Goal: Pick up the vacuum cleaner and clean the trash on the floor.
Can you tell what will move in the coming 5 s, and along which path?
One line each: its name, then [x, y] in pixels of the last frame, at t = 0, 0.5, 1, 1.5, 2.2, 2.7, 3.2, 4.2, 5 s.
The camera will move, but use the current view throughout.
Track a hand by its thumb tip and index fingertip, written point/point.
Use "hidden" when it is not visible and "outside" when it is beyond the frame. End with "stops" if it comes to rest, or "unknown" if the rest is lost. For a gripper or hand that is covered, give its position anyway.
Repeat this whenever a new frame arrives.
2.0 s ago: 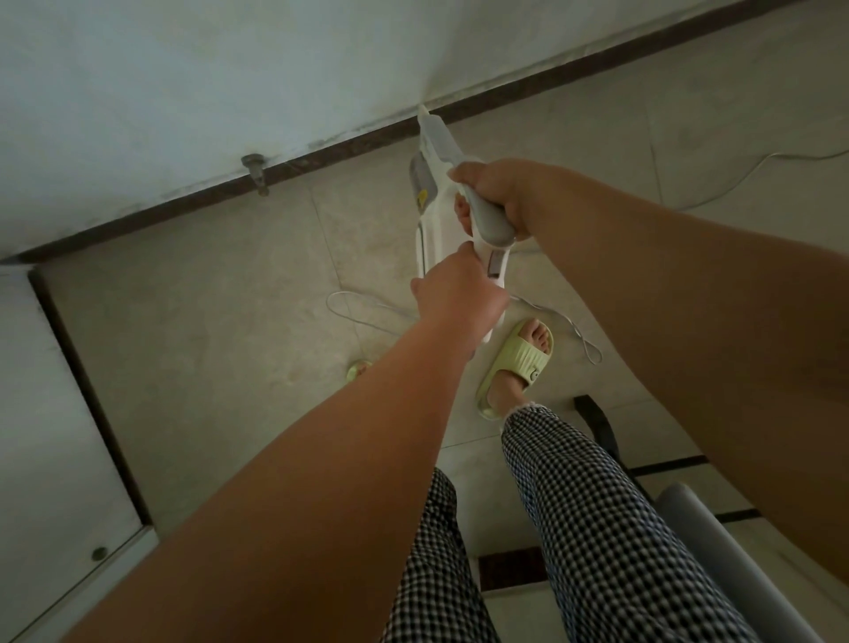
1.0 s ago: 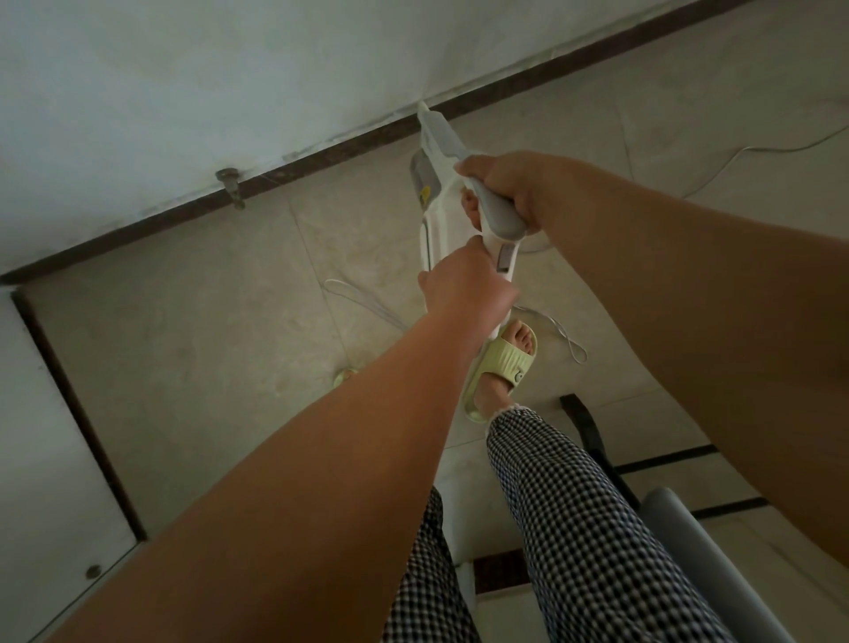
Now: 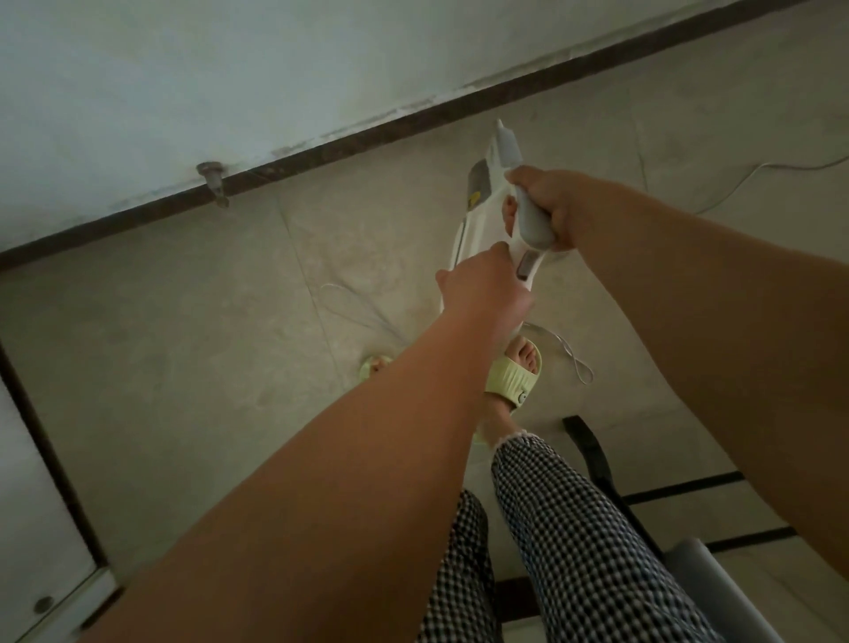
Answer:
white and gray corded handheld vacuum cleaner: [496, 223] [362, 242] [221, 304] [262, 274] [535, 204] [609, 196] [662, 195] [716, 167] [764, 153]
left hand: [519, 284]/[508, 264] [374, 300]/[365, 286] [252, 354]/[236, 339] [303, 321]/[282, 309] [613, 252]/[588, 240] [680, 250]/[644, 231] [729, 245]/[693, 230] [775, 228]/[739, 210] [816, 220]/[784, 200]
right hand: [500, 176]/[503, 199] [366, 205]/[369, 220] [209, 267]/[217, 280] [252, 235]/[255, 250] [500, 178]/[515, 189] [569, 160]/[588, 173] [627, 155]/[642, 169] [685, 128]/[697, 145] [734, 110]/[763, 123]

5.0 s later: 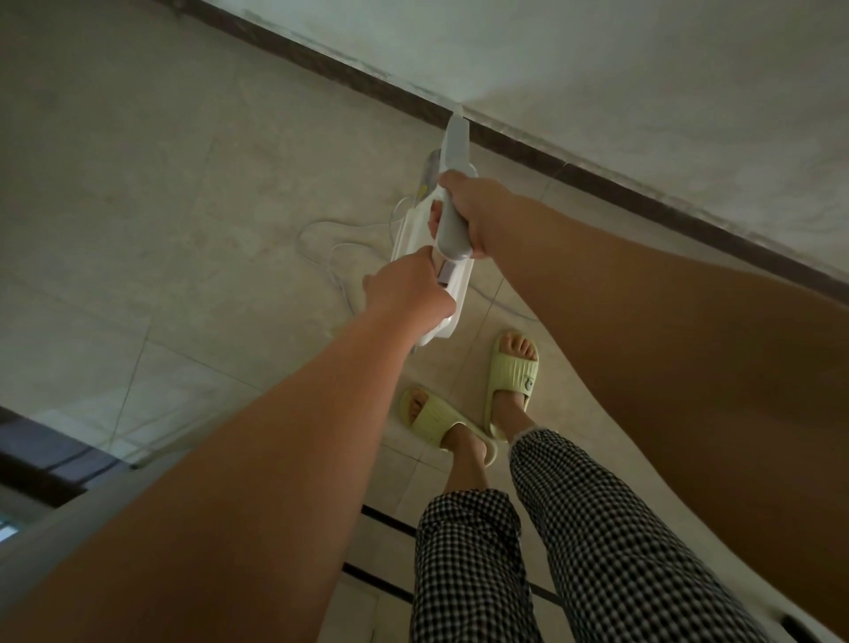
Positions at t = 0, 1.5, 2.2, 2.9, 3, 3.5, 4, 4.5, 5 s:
white and gray corded handheld vacuum cleaner: [435, 225] [469, 243] [485, 251] [491, 264] [479, 272] [431, 262] [411, 228] [489, 262] [493, 309]
left hand: [442, 300]/[435, 272] [469, 315]/[469, 289] [484, 323]/[484, 296] [480, 333]/[483, 309] [473, 344]/[475, 321] [425, 318]/[427, 302] [422, 288]/[417, 267] [475, 317]/[482, 301] [481, 367]/[489, 354]
right hand: [436, 181]/[443, 202] [476, 199]/[478, 221] [493, 208]/[493, 230] [502, 224]/[500, 244] [490, 233]/[489, 252] [438, 231]/[438, 248] [414, 194]/[416, 210] [509, 233]/[504, 251] [507, 281]/[506, 300]

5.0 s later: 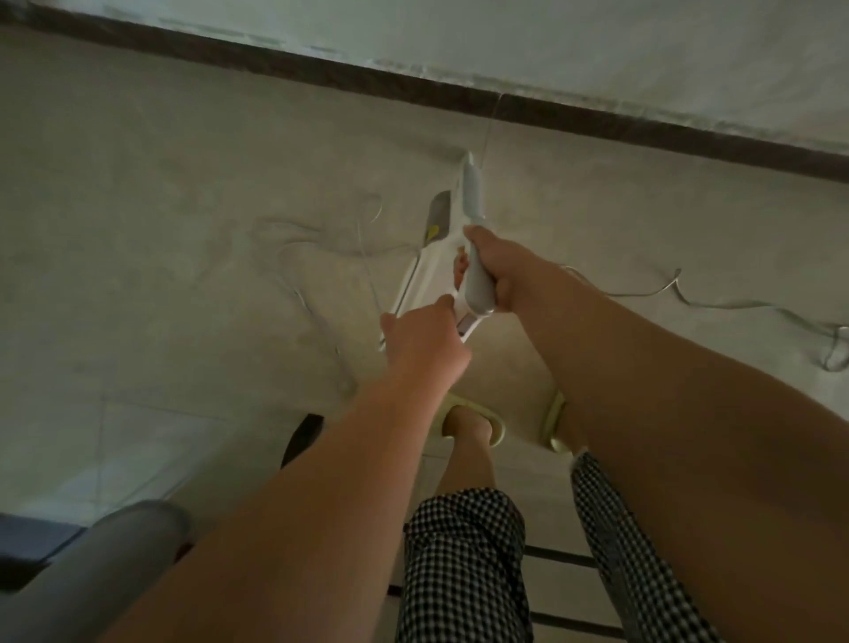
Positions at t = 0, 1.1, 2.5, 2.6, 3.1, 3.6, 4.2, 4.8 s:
white and gray corded handheld vacuum cleaner: [448, 268] [569, 209] [590, 218] [597, 219] [617, 223] [635, 226] [673, 229] [703, 235]
left hand: [451, 337]/[455, 319] [605, 291]/[597, 262] [619, 304]/[617, 275] [623, 306]/[623, 275] [639, 314]/[641, 284] [653, 318]/[659, 285] [697, 325]/[703, 289] [723, 333]/[730, 294]
right hand: [458, 232]/[461, 253] [561, 160]/[570, 187] [591, 162]/[591, 193] [599, 162]/[597, 194] [622, 166]/[620, 198] [642, 171]/[639, 200] [683, 175]/[677, 202] [714, 180]/[714, 208]

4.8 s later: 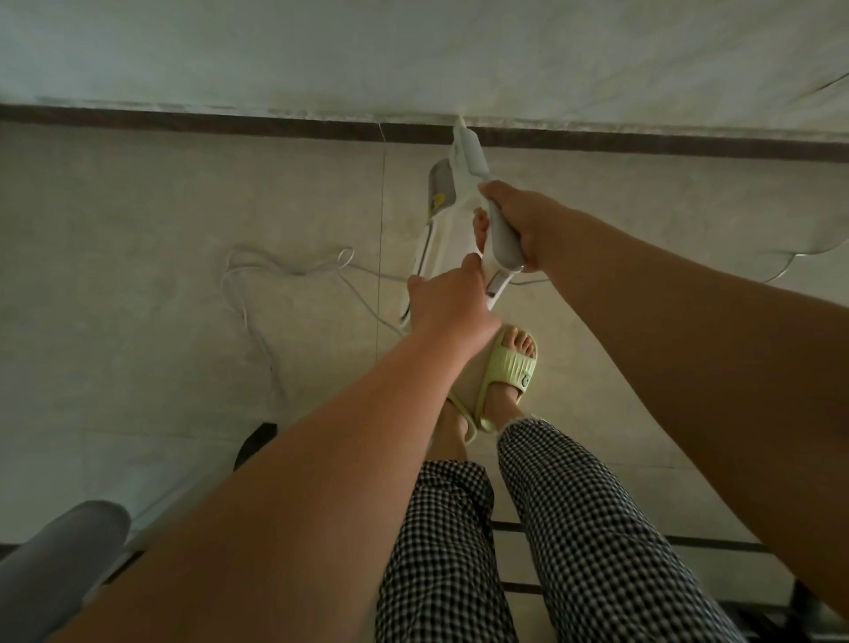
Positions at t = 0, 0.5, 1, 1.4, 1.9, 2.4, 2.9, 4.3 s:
white and gray corded handheld vacuum cleaner: [463, 233] [448, 248] [366, 236] [450, 237] [674, 237] [714, 252] [579, 331] [555, 255]
left hand: [487, 308]/[480, 277] [455, 316]/[452, 293] [386, 294]/[377, 271] [476, 294]/[469, 273] [703, 301]/[699, 277] [715, 302]/[720, 284] [594, 388]/[591, 371] [591, 316]/[582, 293]
right hand: [473, 189]/[477, 211] [459, 208]/[461, 228] [373, 201]/[377, 220] [454, 205]/[460, 221] [676, 207]/[678, 226] [724, 221]/[723, 240] [571, 301]/[578, 319] [552, 213]/[561, 235]

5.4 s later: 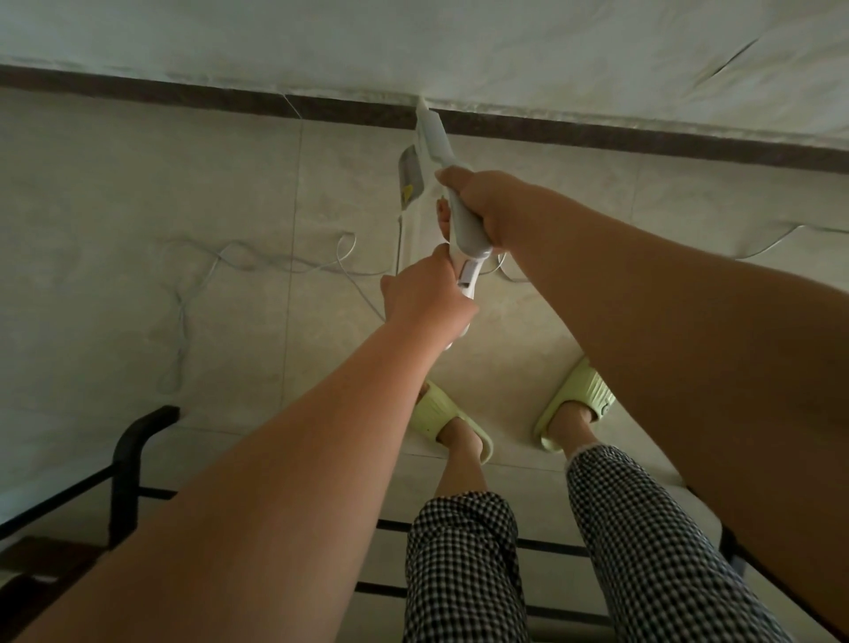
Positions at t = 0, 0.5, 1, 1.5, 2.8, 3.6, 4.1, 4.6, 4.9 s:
white and gray corded handheld vacuum cleaner: [431, 221] [468, 220] [509, 220] [554, 224] [601, 229] [564, 217] [641, 216] [701, 218] [730, 217]
left hand: [462, 299]/[455, 268] [497, 294]/[491, 264] [537, 294]/[533, 263] [577, 301]/[578, 268] [618, 300]/[619, 274] [568, 296]/[570, 274] [664, 296]/[665, 268] [722, 300]/[724, 271] [765, 300]/[767, 268]
right hand: [432, 178]/[439, 203] [471, 175]/[478, 197] [518, 172]/[518, 198] [561, 177]/[562, 201] [611, 183]/[599, 206] [576, 169]/[572, 191] [651, 166]/[649, 187] [703, 171]/[703, 193] [731, 166]/[708, 192]

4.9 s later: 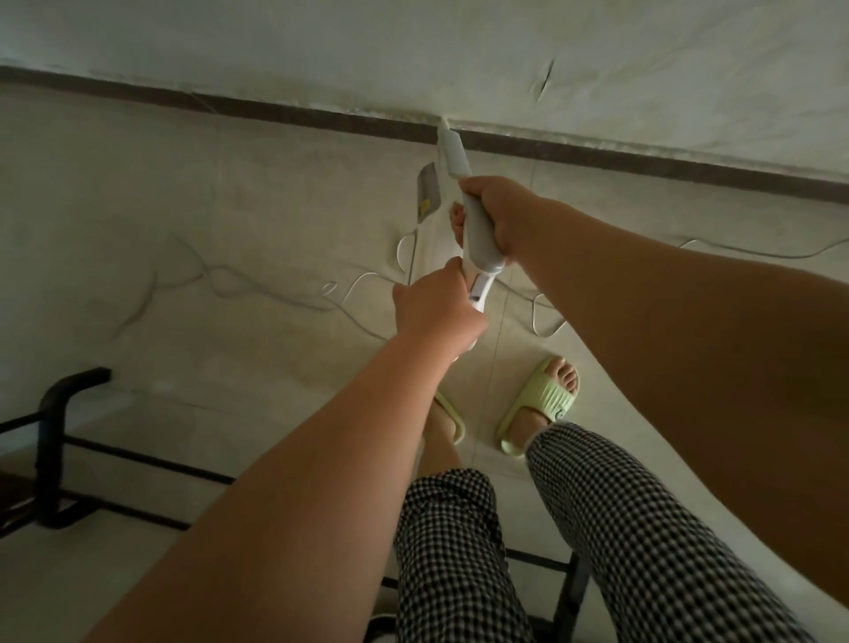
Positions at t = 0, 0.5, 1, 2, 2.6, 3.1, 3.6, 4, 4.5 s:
white and gray corded handheld vacuum cleaner: [446, 232] [449, 236] [464, 242] [461, 248] [536, 258] [592, 262] [643, 264] [672, 264] [591, 276]
left hand: [467, 309]/[465, 280] [468, 314]/[465, 284] [475, 317]/[474, 290] [459, 324]/[462, 298] [543, 336]/[546, 309] [611, 341]/[614, 314] [666, 349]/[666, 320] [685, 350]/[691, 321] [600, 352]/[595, 320]
right hand: [451, 185]/[449, 207] [458, 189]/[455, 211] [478, 196]/[474, 216] [479, 206]/[473, 224] [550, 214]/[540, 231] [608, 212]/[590, 234] [661, 216]/[637, 239] [692, 217]/[667, 238] [599, 235]/[599, 250]

